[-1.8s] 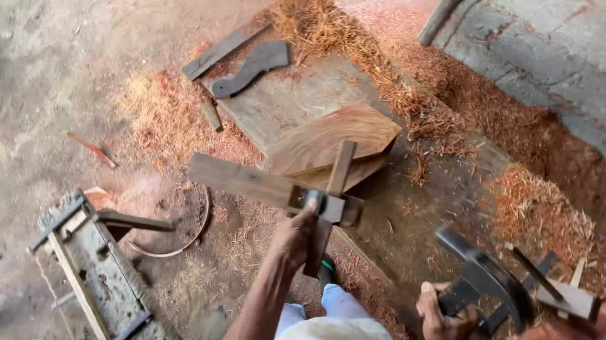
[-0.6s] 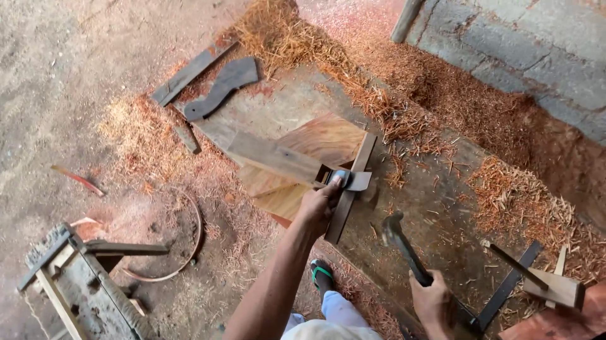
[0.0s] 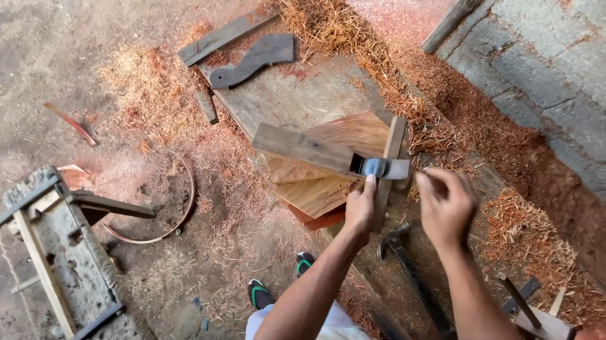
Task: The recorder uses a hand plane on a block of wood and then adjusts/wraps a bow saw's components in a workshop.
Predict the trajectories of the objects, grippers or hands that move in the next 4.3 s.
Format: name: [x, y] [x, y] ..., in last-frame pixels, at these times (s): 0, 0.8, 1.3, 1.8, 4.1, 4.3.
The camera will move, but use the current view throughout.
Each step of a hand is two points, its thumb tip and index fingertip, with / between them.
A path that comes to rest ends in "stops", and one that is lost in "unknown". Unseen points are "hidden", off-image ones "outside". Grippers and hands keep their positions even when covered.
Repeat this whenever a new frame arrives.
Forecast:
wooden hand plane: [329, 157] [323, 160] [358, 155] hidden hidden hidden
flat metal plane iron: [386, 168] [381, 165] [316, 248] [262, 316] hidden hidden
wooden bow saw: [45, 274] [45, 274] [45, 274] [45, 274] [103, 299] [80, 310]
left hand: [370, 177]/[383, 187] [386, 192]/[394, 206] [361, 264]/[357, 256] outside [186, 324]/[173, 308] [155, 322]/[146, 311]
right hand: [422, 176]/[429, 173] [398, 152]/[407, 160] [391, 201]/[385, 199] [251, 315]/[247, 312] unknown

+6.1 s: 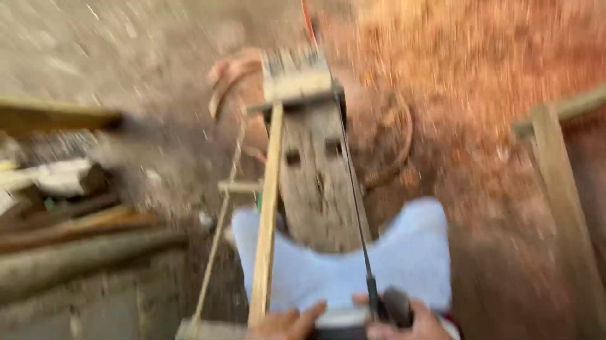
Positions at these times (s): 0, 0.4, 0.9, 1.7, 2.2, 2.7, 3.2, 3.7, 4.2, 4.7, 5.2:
flat metal plane iron: [398, 308] [391, 336] outside outside outside outside outside [419, 289] [408, 290] [407, 276] [401, 269]
wooden bow saw: [269, 212] [250, 244] [252, 236] [264, 292] [263, 292] [265, 276] [269, 244] [271, 241] [271, 237] stops
left hand: outside/[321, 316] [302, 322]/[306, 315] [344, 286]/[356, 282] [343, 253]/[361, 241] [344, 248]/[363, 238] [369, 318]/[379, 322] [384, 321]/[393, 325] [383, 310]/[390, 317] [381, 303]/[388, 309] stops
right hand: [374, 337]/[360, 306] outside/[353, 328] outside outside outside outside outside [424, 291]/[415, 264] [414, 289]/[406, 278] [405, 281]/[394, 265] [397, 274]/[387, 257]

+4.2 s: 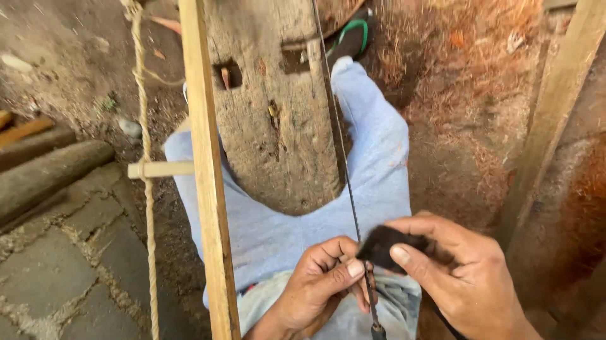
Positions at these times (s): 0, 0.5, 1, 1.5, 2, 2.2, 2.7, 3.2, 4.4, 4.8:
flat metal plane iron: [393, 248] [397, 239] [395, 241] [394, 245] [393, 242] [390, 243] [410, 227] [402, 216] [365, 238] [348, 240]
left hand: [357, 261]/[365, 265] [359, 260]/[366, 261] [362, 259]/[363, 262] [362, 258]/[364, 262] [362, 258]/[363, 257] [359, 256]/[360, 257] [360, 257]/[364, 254] [361, 248]/[364, 252] [355, 256]/[367, 241] [359, 267]/[376, 275]
right hand: [402, 250]/[393, 230] [394, 248]/[383, 218] [388, 249]/[378, 219] [384, 254]/[376, 225] [386, 245]/[383, 231] [385, 243]/[379, 229] [399, 231]/[394, 207] [398, 231]/[394, 199] [350, 231]/[350, 215] [336, 236]/[338, 225]

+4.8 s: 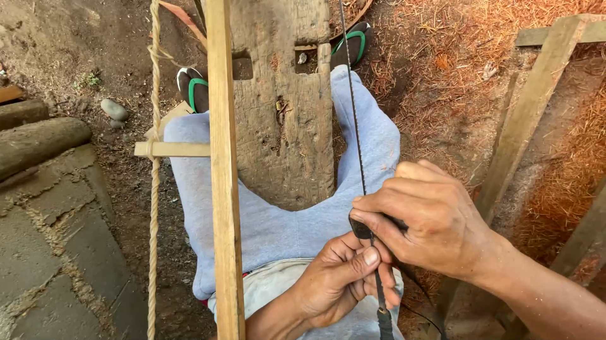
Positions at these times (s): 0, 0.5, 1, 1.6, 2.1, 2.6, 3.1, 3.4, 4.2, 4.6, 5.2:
flat metal plane iron: [371, 225] [360, 227] [401, 209] [409, 198] [400, 196] [400, 201] [401, 202] [401, 203] [406, 200] [406, 197] [413, 190]
wooden bow saw: [223, 151] [227, 147] [229, 151] [233, 151] [231, 150] [232, 150] [233, 150] [237, 151] stops
left hand: [371, 253]/[385, 261] [371, 249]/[381, 255] [359, 229]/[368, 233] [364, 229]/[369, 236] [362, 216]/[370, 219] [362, 215]/[371, 217] [362, 215]/[369, 218] [365, 215]/[370, 212] [365, 215]/[372, 215] [363, 211]/[371, 212] [364, 206]/[373, 210]
right hand: [359, 221]/[363, 211] [355, 222]/[368, 215] [382, 200]/[388, 189] [393, 191]/[399, 177] [394, 200]/[393, 173] [391, 201]/[386, 179] [390, 200]/[389, 187] [393, 201]/[394, 192] [397, 197]/[395, 188] [392, 192]/[391, 176] [401, 186]/[400, 167]

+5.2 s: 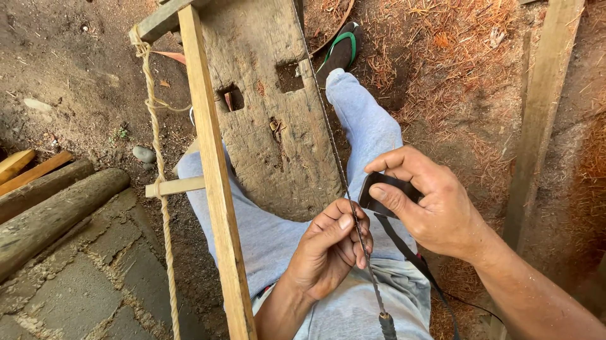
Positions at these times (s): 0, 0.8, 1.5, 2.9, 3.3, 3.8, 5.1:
flat metal plane iron: [388, 192] [362, 188] [337, 196] [351, 190] [354, 191] [350, 194] [326, 212]
left hand: [346, 213]/[356, 216] [345, 209]/[355, 198] [345, 219]/[363, 230] [338, 216]/[347, 210] [339, 217]/[349, 207] [339, 217]/[349, 205] [344, 226]/[358, 241]
right hand: [375, 189]/[372, 170] [346, 185]/[340, 171] [322, 193]/[323, 186] [333, 182]/[331, 176] [335, 185]/[333, 177] [333, 189]/[330, 181] [316, 205]/[329, 194]

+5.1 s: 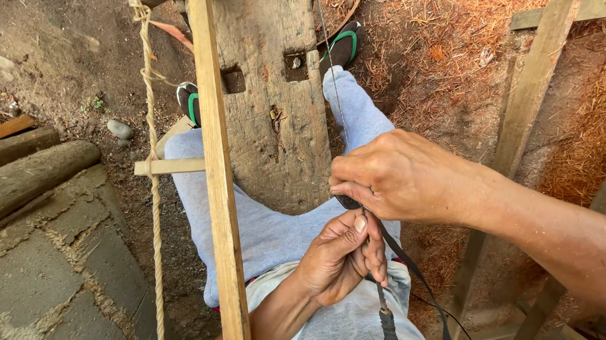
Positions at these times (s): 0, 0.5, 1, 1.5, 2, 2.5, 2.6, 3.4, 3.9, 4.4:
flat metal plane iron: [350, 201] [360, 191] [392, 170] [385, 176] [389, 170] [382, 173] [382, 171] [378, 179] [381, 174] [383, 173]
wooden bow saw: [218, 165] [215, 165] [223, 166] [226, 165] [226, 165] [223, 167] [222, 168] [224, 168] [230, 167] [231, 163]
left hand: [359, 218]/[373, 235] [352, 212]/[370, 214] [350, 200]/[358, 207] [352, 198]/[361, 204] [352, 191]/[361, 198] [348, 188]/[356, 188] [348, 188]/[356, 188] [349, 190]/[354, 185] [336, 206]/[344, 198] [153, 272]/[149, 250]
right hand: [340, 193]/[355, 183] [345, 191]/[350, 182] [373, 160]/[374, 147] [370, 165]/[370, 155] [373, 161]/[374, 149] [366, 166]/[363, 150] [365, 165]/[363, 151] [370, 166]/[369, 162] [365, 163]/[367, 153] [364, 165]/[367, 154]

